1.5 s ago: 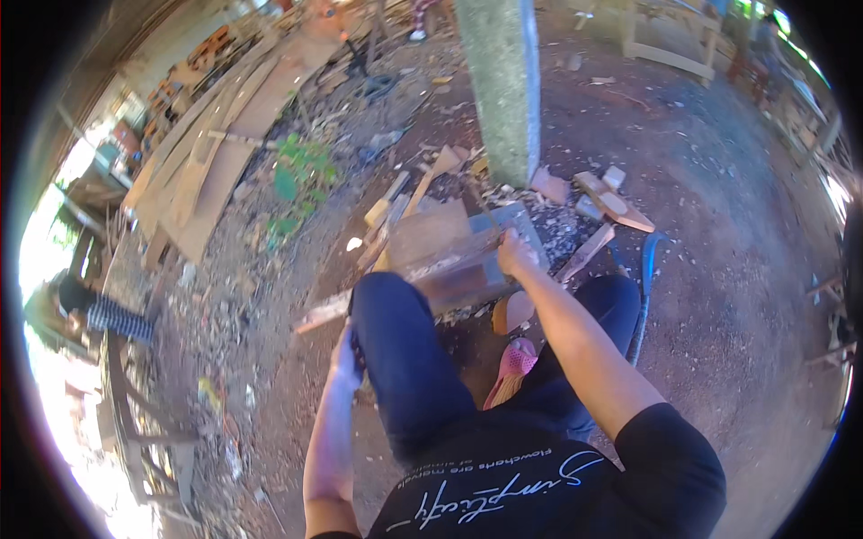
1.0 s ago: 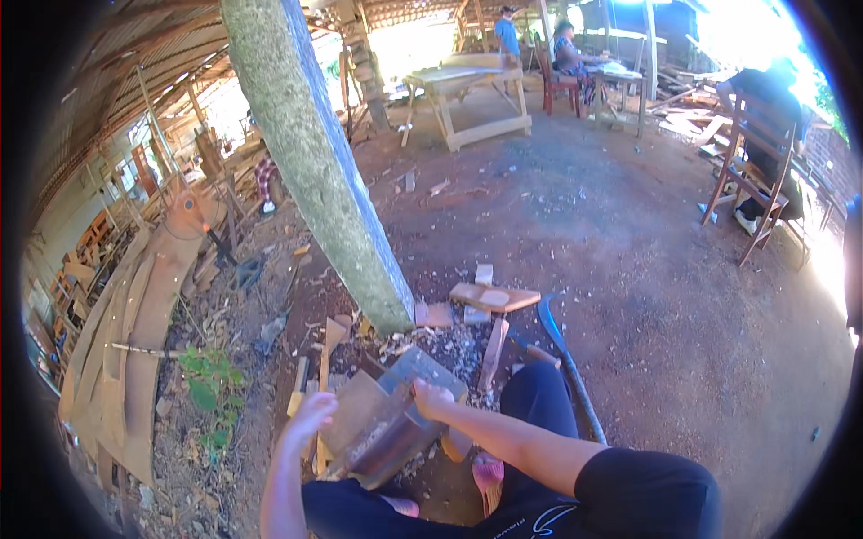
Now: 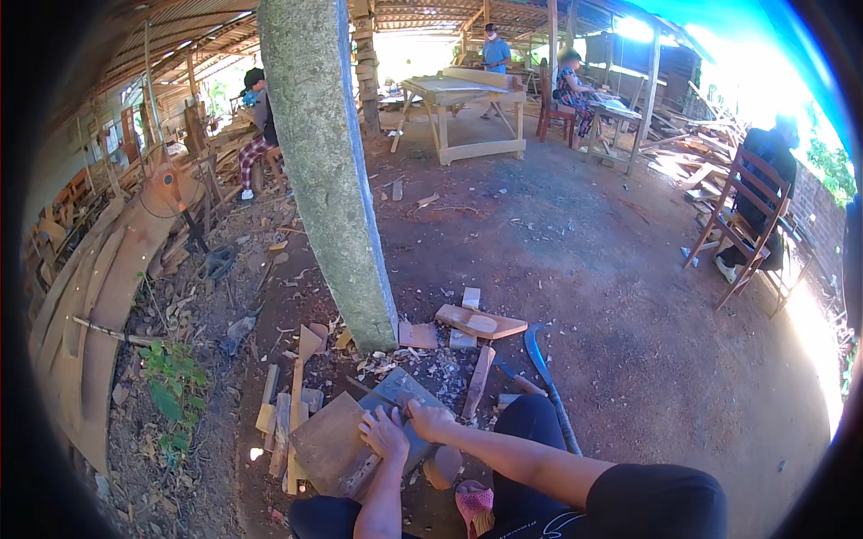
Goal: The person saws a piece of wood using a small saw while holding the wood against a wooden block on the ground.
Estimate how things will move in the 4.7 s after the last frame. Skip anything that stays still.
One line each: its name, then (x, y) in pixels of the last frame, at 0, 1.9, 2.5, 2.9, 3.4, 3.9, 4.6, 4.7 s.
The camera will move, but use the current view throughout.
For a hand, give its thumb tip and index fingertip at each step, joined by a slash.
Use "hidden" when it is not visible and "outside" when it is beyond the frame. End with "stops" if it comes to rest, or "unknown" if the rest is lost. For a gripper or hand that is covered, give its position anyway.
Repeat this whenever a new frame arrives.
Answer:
small hand saw: (378, 395) (395, 402) (392, 409) (397, 408) (392, 413) (385, 402) (379, 402) (391, 404)
right hand: (410, 417)/(414, 411) (415, 421)/(420, 411) (416, 428)/(422, 422) (415, 425)/(420, 420) (420, 430)/(423, 424) (414, 430)/(417, 421) (414, 432)/(415, 421) (429, 435)/(431, 424)

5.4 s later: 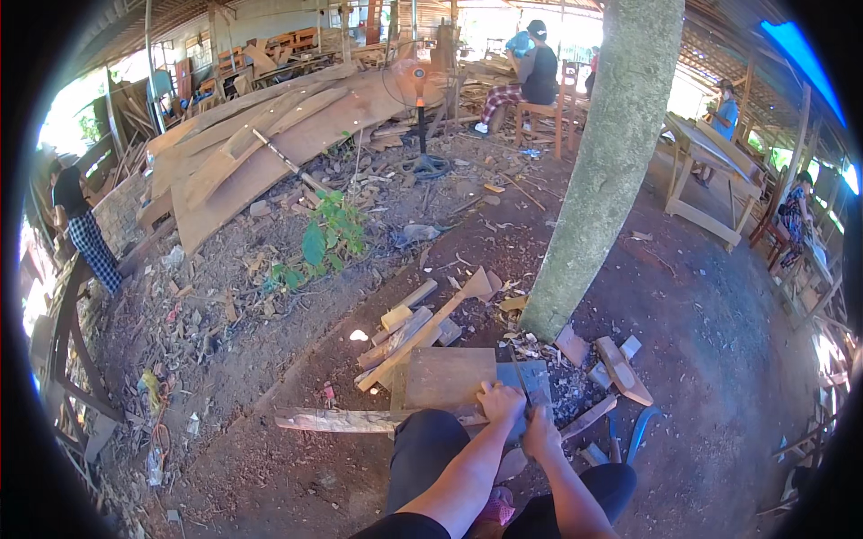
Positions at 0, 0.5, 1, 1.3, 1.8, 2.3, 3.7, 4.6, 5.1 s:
small hand saw: (522, 381) (520, 384) (520, 389) (518, 385) (524, 396) (526, 393) (524, 388) (529, 412) (528, 402)
right hand: (528, 424)/(537, 416) (525, 418)/(533, 413) (525, 423)/(533, 418) (524, 420)/(532, 417) (529, 432)/(539, 426) (528, 431)/(540, 423) (531, 425)/(539, 419) (535, 449)/(541, 443) (536, 439)/(541, 433)

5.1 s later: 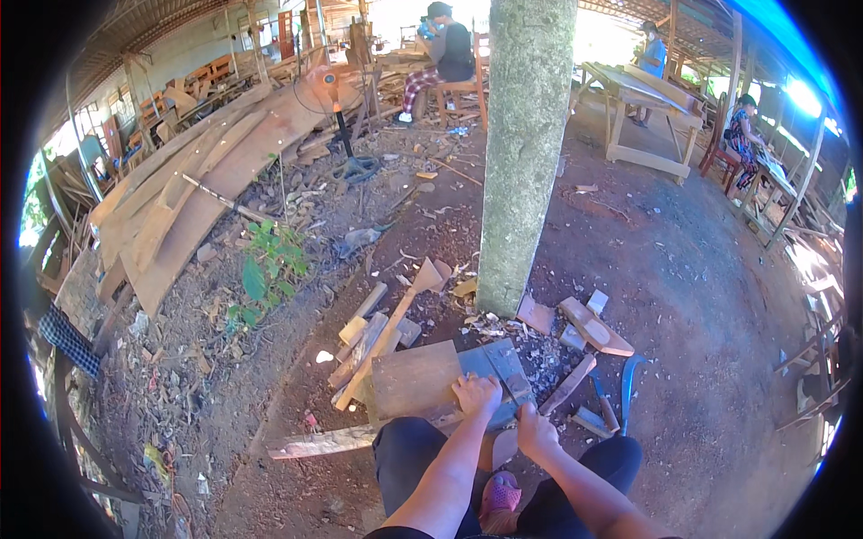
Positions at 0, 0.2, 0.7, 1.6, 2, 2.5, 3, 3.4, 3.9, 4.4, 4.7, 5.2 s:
left hand: (489, 376)/(480, 384) (493, 376)/(485, 385) (486, 376)/(479, 387) (496, 385)/(492, 391) (499, 375)/(497, 383) stops
right hand: (521, 420)/(526, 413) (518, 409)/(523, 402) (517, 421)/(524, 413) (516, 416)/(522, 405) (522, 411)/(529, 392) (527, 418)/(531, 404) (526, 414)/(532, 399) stops

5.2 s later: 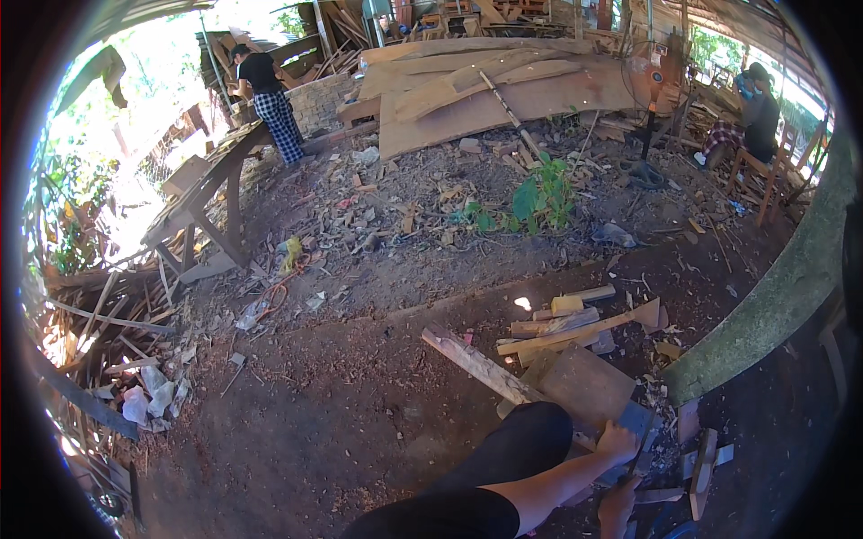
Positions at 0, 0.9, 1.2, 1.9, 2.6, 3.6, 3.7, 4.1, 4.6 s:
right hand: (618, 486)/(634, 476) (619, 486)/(631, 477) (618, 486)/(631, 478) (614, 486)/(637, 478) (614, 485)/(629, 478) (615, 483)/(626, 480) (610, 493)/(621, 491) stops

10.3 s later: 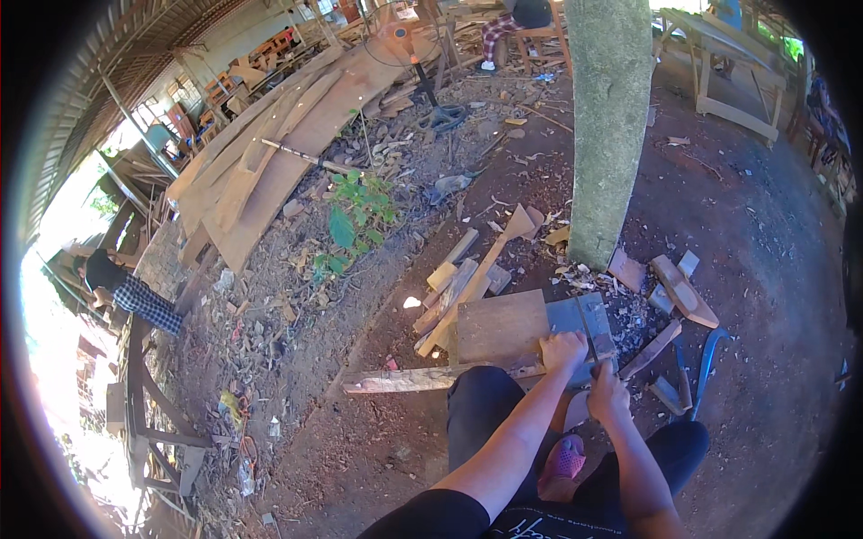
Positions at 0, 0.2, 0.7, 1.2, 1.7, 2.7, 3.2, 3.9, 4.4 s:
small hand saw: (588, 333) (585, 338) (587, 352) (591, 352) (588, 344) (575, 337) (587, 337) (587, 323) (586, 331)
left hand: (578, 330)/(570, 345) (571, 335)/(563, 345) (567, 330)/(557, 343) (570, 330)/(559, 344) (570, 330)/(559, 344) (561, 330)/(549, 339) (576, 330)/(572, 342) stops
right hand: (596, 380)/(605, 371) (593, 386)/(601, 375) (593, 394)/(599, 387) (595, 394)/(601, 387) (593, 381)/(598, 375) (582, 367)/(586, 360) (596, 386)/(607, 373) (596, 366)/(606, 357) (593, 376)/(606, 364)

